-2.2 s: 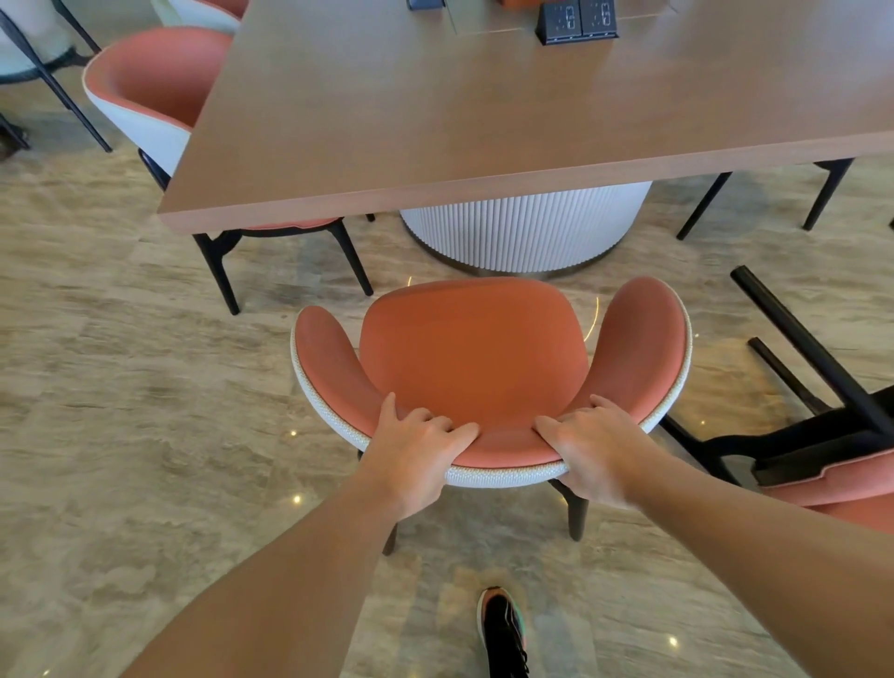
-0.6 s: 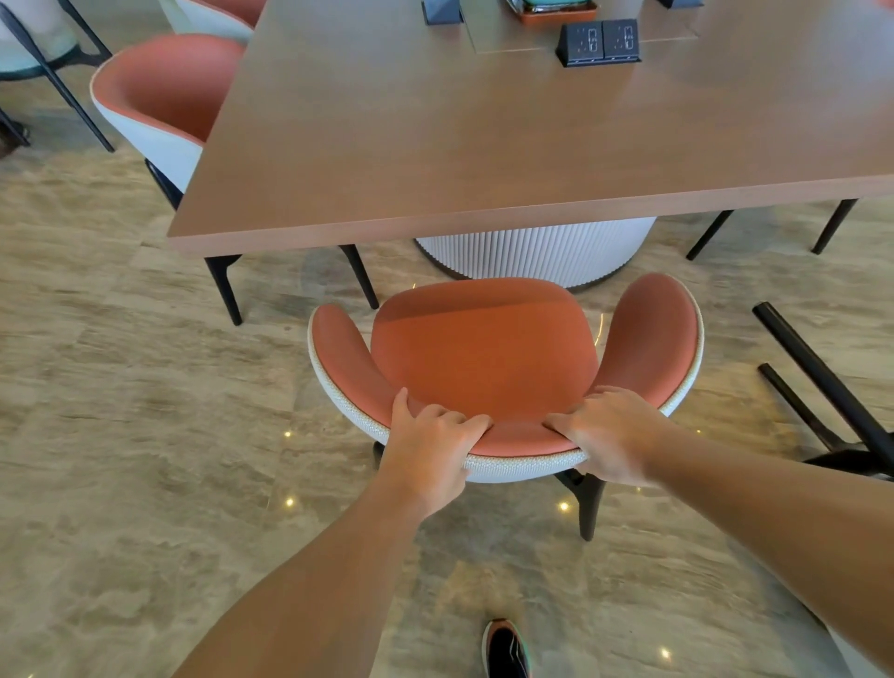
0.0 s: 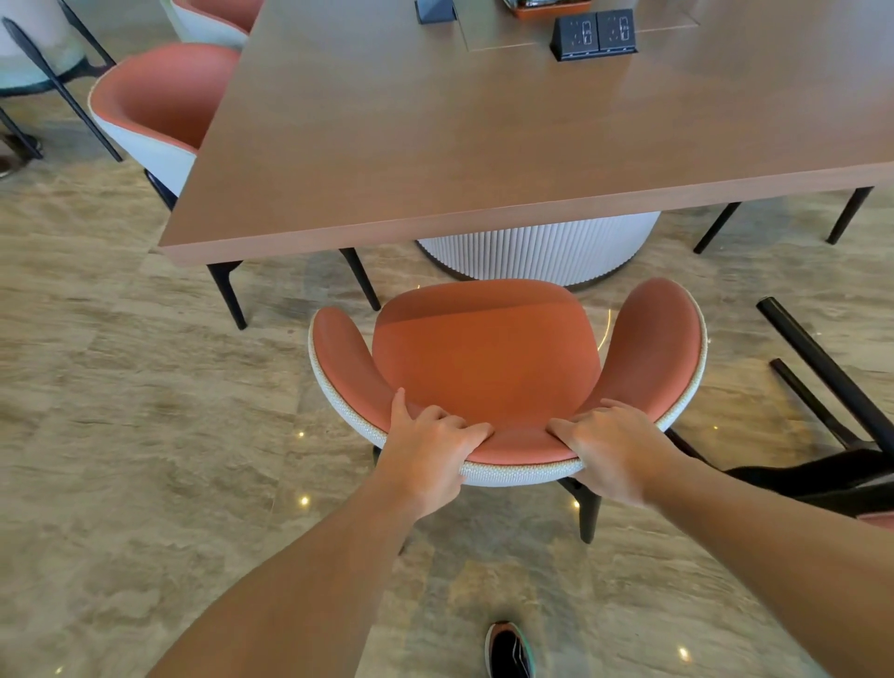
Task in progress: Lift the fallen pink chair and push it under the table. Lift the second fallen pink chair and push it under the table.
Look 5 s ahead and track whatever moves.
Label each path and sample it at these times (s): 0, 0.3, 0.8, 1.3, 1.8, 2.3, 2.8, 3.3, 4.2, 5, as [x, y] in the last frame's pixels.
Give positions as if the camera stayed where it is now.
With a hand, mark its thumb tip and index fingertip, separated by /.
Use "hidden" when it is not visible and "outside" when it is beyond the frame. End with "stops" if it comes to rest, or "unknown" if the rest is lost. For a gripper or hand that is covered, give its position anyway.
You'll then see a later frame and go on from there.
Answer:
pink chair with white back: [496, 377] [491, 380] [493, 387] [479, 384] [472, 367] [549, 514] stops
pink chair with white back: [845, 482] [845, 482] [845, 482] [845, 482] [845, 482] [845, 482] [845, 482] [845, 482] outside outside
left hand: [461, 469]/[487, 426] [438, 479]/[469, 438] [435, 507]/[465, 456] [433, 510]/[461, 459] [438, 496]/[463, 453] outside/[582, 624] outside outside outside outside
right hand: [562, 457]/[556, 441] [557, 466]/[543, 452] [553, 494]/[530, 456] [546, 497]/[525, 460] [552, 490]/[533, 450] outside/[610, 643] outside outside outside outside

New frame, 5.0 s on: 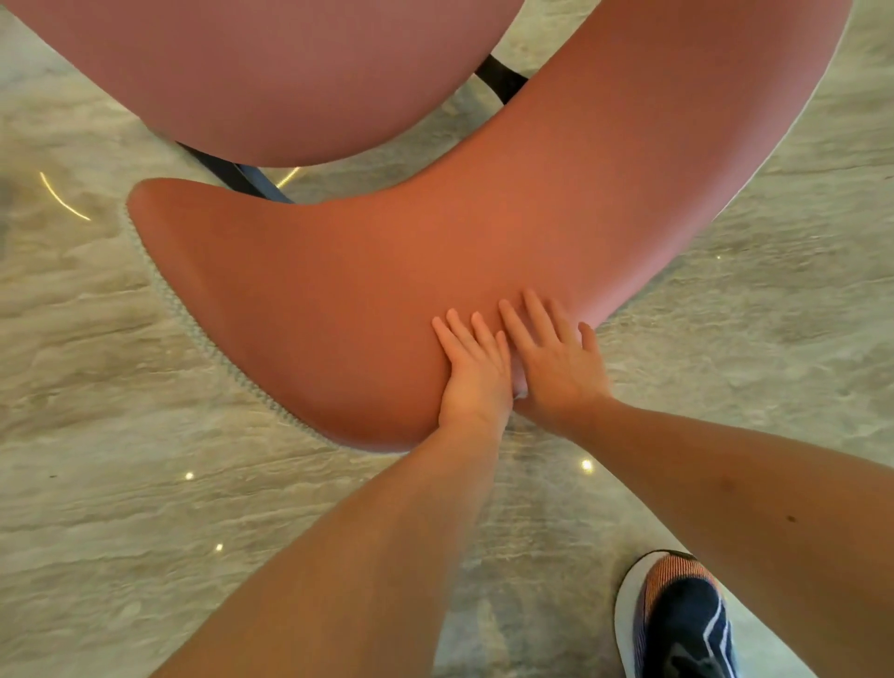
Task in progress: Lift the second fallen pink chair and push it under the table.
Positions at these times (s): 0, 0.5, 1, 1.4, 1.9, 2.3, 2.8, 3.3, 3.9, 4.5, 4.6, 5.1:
pink chair with white back: [419, 147] [400, 156] [372, 106] outside outside outside outside outside outside hidden hidden hidden
left hand: [501, 369]/[506, 315] [486, 358]/[498, 313] [473, 331]/[493, 271] [444, 267]/[474, 156] outside outside outside outside outside unknown
right hand: [500, 388]/[507, 296] [520, 373]/[499, 297] [533, 350]/[503, 259] [544, 288]/[497, 168] outside outside outside outside outside unknown

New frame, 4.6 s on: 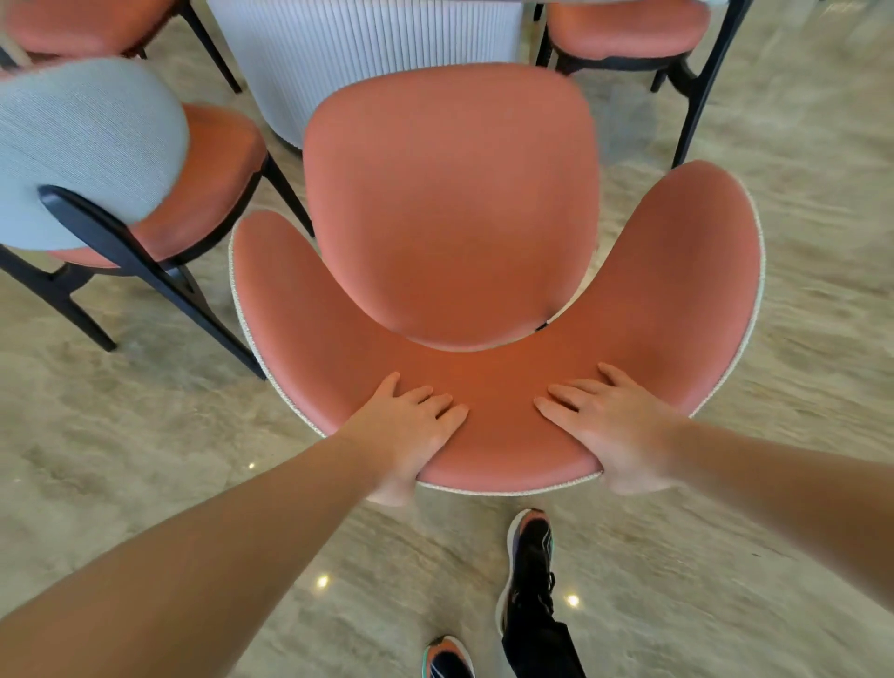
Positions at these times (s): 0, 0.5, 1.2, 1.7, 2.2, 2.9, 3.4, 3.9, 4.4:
pink chair with white back: [468, 287] [459, 222] [445, 201] [432, 192] [437, 193] [447, 195] stops
left hand: [414, 467]/[468, 394] [453, 325]/[460, 267] [441, 238]/[450, 197] [435, 196]/[446, 167] [435, 166]/[445, 142] [424, 141]/[438, 120] [438, 152]/[438, 116] [419, 143]/[422, 108] [425, 138]/[423, 113]
right hand: [597, 463]/[534, 397] [567, 309]/[517, 271] [544, 218]/[503, 200] [532, 181]/[502, 169] [526, 154]/[496, 146] [515, 135]/[485, 128] [486, 135]/[478, 112] [469, 131]/[464, 112] [435, 142]/[431, 119]

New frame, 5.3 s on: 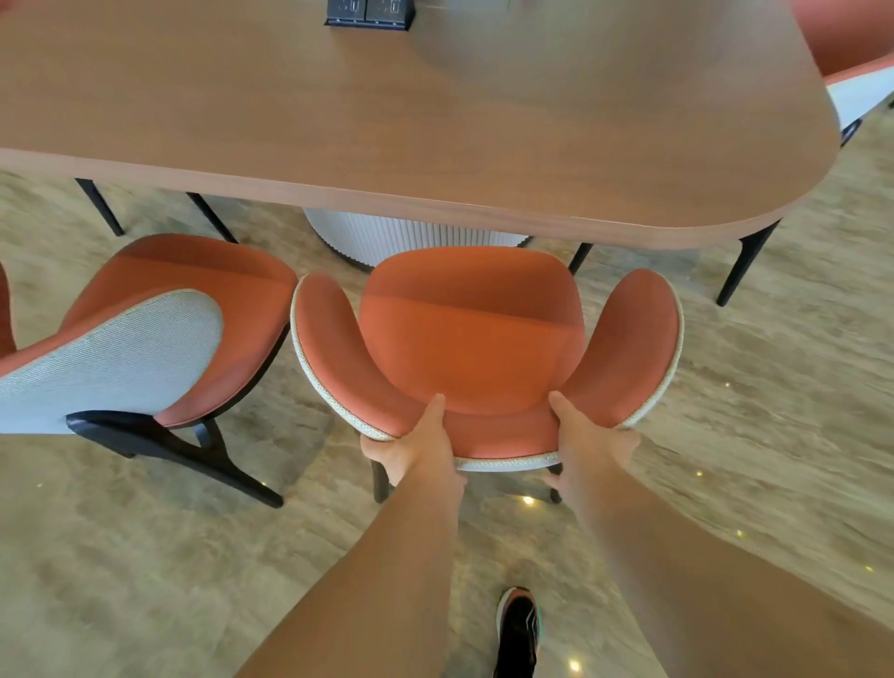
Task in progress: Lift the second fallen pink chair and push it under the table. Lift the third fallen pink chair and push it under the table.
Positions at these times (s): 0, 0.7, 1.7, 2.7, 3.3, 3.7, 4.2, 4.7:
pink chair with white back: [147, 352] [147, 352] [147, 352] [176, 342] [203, 358] [206, 357] stops
pink chair with white back: [478, 361] [480, 360] [515, 361] stops
left hand: [439, 392]/[373, 429] [441, 416]/[393, 426] [129, 471]/[129, 467] outside outside outside outside outside
right hand: [552, 395]/[601, 422] [538, 414]/[574, 424] [186, 452]/[210, 469] outside/[24, 378] outside/[75, 374] [31, 378]/[87, 375] [47, 370]/[97, 366] [45, 368]/[88, 361]

